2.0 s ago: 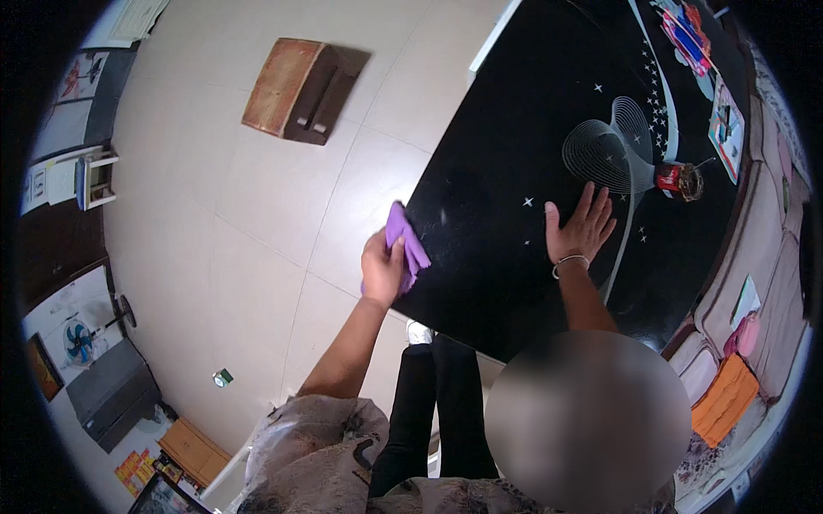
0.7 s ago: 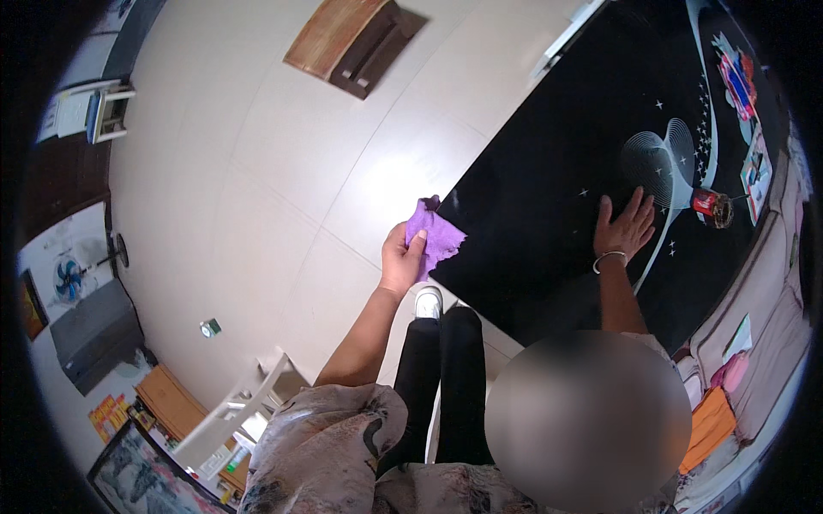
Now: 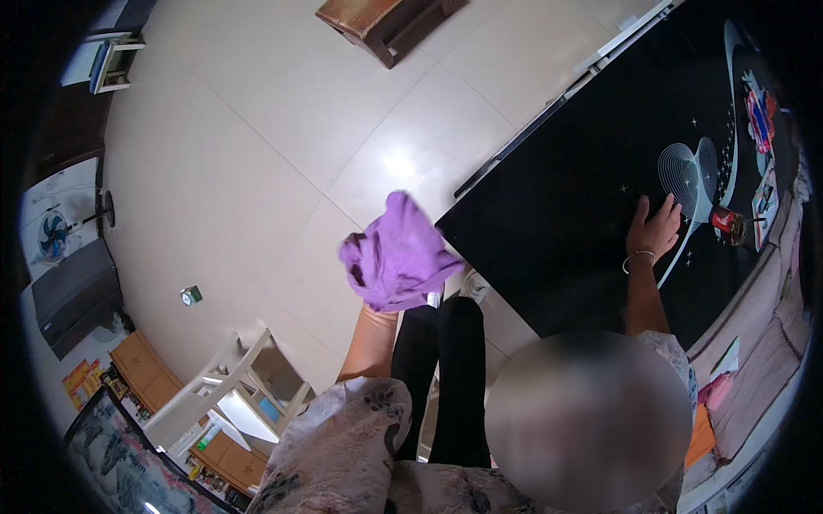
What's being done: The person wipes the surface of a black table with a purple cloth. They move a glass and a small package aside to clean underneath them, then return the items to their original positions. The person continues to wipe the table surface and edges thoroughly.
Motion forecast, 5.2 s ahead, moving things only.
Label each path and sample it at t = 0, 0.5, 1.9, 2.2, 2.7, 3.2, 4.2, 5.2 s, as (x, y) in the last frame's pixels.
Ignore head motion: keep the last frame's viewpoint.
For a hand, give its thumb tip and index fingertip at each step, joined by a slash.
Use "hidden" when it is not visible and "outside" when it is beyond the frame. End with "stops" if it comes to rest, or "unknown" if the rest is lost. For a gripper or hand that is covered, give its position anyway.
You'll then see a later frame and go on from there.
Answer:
purple cleaning cloth: (399, 253) (409, 216) (644, 55) (639, 57) (657, 38) (664, 21) (648, 42) (653, 32)
left hand: (362, 238)/(393, 209) (435, 217)/(432, 171) (646, 39)/(631, 29) (634, 40)/(623, 37) (661, 23)/(647, 17) (664, 8)/(651, 6) (644, 29)/(637, 32) (660, 18)/(652, 20)
right hand: (644, 197)/(671, 192) (637, 199)/(668, 196) (657, 155)/(683, 160) (675, 111)/(701, 129) (670, 111)/(696, 130) stops

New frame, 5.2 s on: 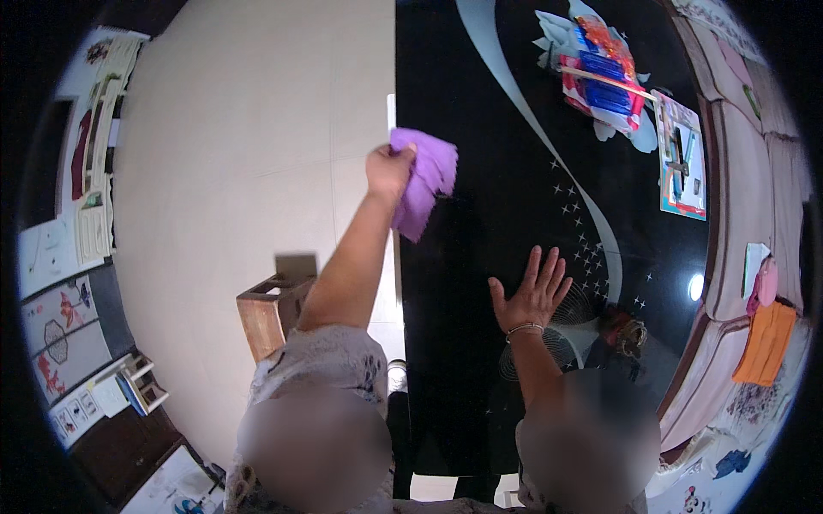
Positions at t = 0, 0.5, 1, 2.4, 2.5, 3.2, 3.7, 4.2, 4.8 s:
purple cleaning cloth: (423, 175) (425, 151) (431, 359) (428, 94) (425, 79) (434, 201) (435, 239) (439, 361) (443, 397)
left hand: (412, 146)/(411, 153) (411, 143)/(407, 148) (423, 360)/(405, 344) (420, 75)/(396, 61) (417, 58)/(395, 45) (421, 187)/(418, 181) (423, 235)/(418, 224) (433, 363)/(427, 356) (444, 402)/(433, 382)

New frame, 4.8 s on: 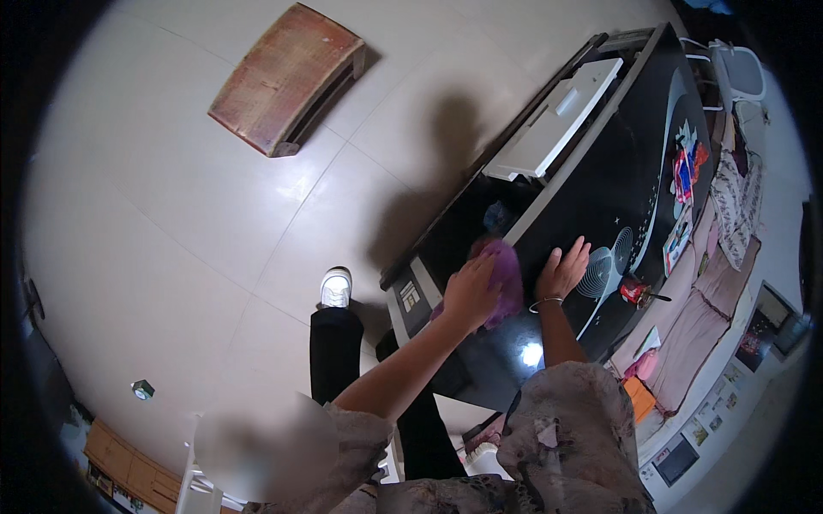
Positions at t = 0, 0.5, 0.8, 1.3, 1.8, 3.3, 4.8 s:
purple cleaning cloth: (498, 278) (515, 260) (447, 334) (419, 346) (407, 342) (407, 366) (490, 378)
left hand: (498, 282)/(492, 255) (510, 272)/(507, 243) (438, 345)/(436, 318) (408, 349)/(405, 334) (401, 345)/(398, 328) (407, 375)/(412, 352) (472, 333)/(489, 320)
right hand: (557, 248)/(584, 237) (559, 248)/(585, 237) (561, 243)/(586, 232) (555, 269)/(563, 251) (505, 333)/(514, 306) (533, 298)/(557, 290) (462, 379)/(487, 375)

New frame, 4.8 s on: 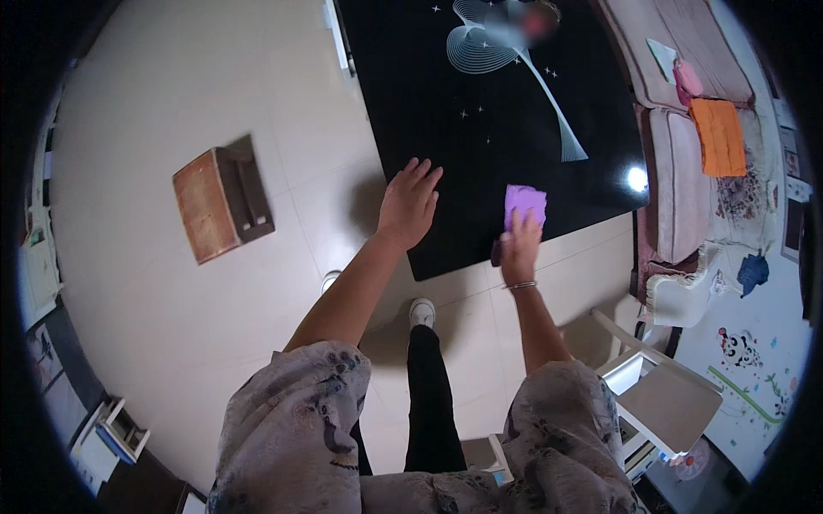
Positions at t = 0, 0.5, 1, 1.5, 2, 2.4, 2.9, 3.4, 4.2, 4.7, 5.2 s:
purple cleaning cloth: (523, 211) (505, 163) (555, 228) (485, 251) (473, 253) (581, 206) (555, 179) (600, 166) (631, 174) (559, 214) (626, 182)
left hand: (433, 192)/(436, 170) (434, 185)/(444, 158) (421, 180)/(433, 156) unknown
right hand: (503, 236)/(516, 210) (473, 189)/(490, 163) (529, 224)/(556, 227) (496, 240)/(505, 241) (470, 244)/(492, 254) (556, 183)/(579, 185) (534, 198)/(548, 174) (577, 180)/(593, 162) (609, 165)/(629, 169) (563, 208)/(575, 229) (633, 182)/(637, 185)

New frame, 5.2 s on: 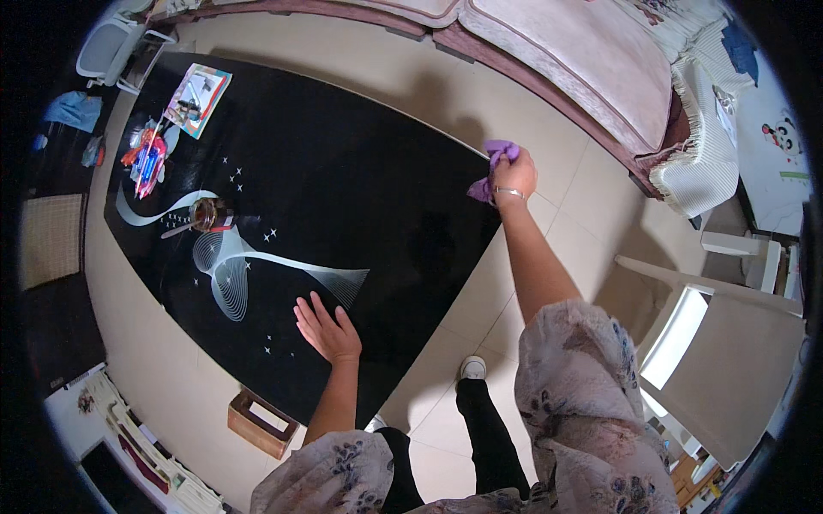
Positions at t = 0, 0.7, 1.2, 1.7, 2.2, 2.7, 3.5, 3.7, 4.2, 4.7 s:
purple cleaning cloth: (495, 167) (317, 169) (358, 109) (463, 171) (436, 159) (444, 164) (406, 146) (369, 116) (303, 91) (292, 80)
left hand: (336, 307)/(312, 292) (357, 312)/(329, 296) (362, 318)/(334, 301) (355, 242)/(328, 228) (349, 165)/(323, 161) (342, 174)/(316, 168) (350, 166)/(321, 161) (355, 164)/(325, 159) (360, 173)/(330, 168) (356, 175)/(329, 174)
right hand: (503, 157)/(515, 150) (331, 209)/(312, 187) (351, 141)/(350, 103) (462, 180)/(457, 152) (433, 163)/(421, 139) (440, 169)/(427, 144) (411, 140)/(395, 126) (367, 113)/(355, 104) (309, 89)/(292, 81) (282, 74)/(275, 80)

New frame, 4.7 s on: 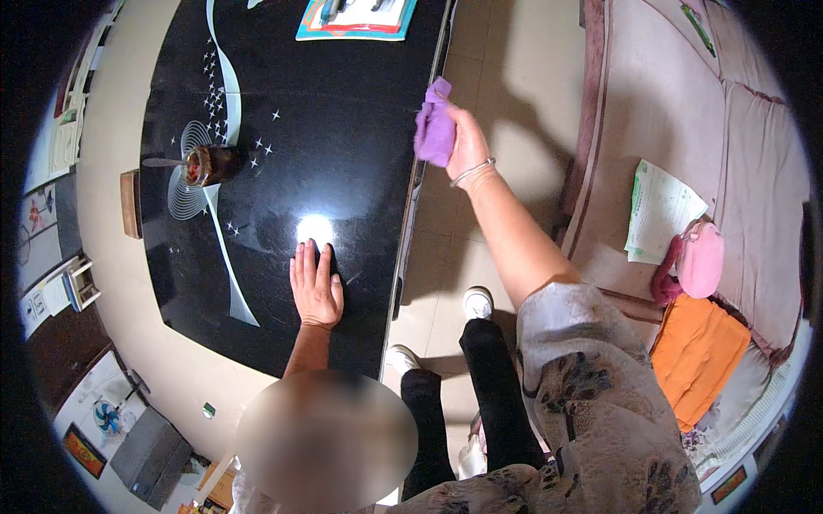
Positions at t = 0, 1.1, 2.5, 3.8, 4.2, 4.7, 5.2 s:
purple cleaning cloth: (435, 126) (424, 180) (399, 314) (366, 339) (377, 282) (371, 366) (321, 357)
left hand: (332, 275)/(323, 245) (333, 274)/(324, 243) (331, 315)/(323, 297) (306, 330)/(293, 314) (297, 322)/(284, 305) (356, 383)/(348, 370) (287, 369)/(269, 361)
right hand: (440, 108)/(433, 96) (417, 171)/(430, 167) (398, 307)/(407, 301) (369, 365)/(354, 348) (378, 311)/(363, 293) (384, 375)/(372, 362) (329, 374)/(307, 366)

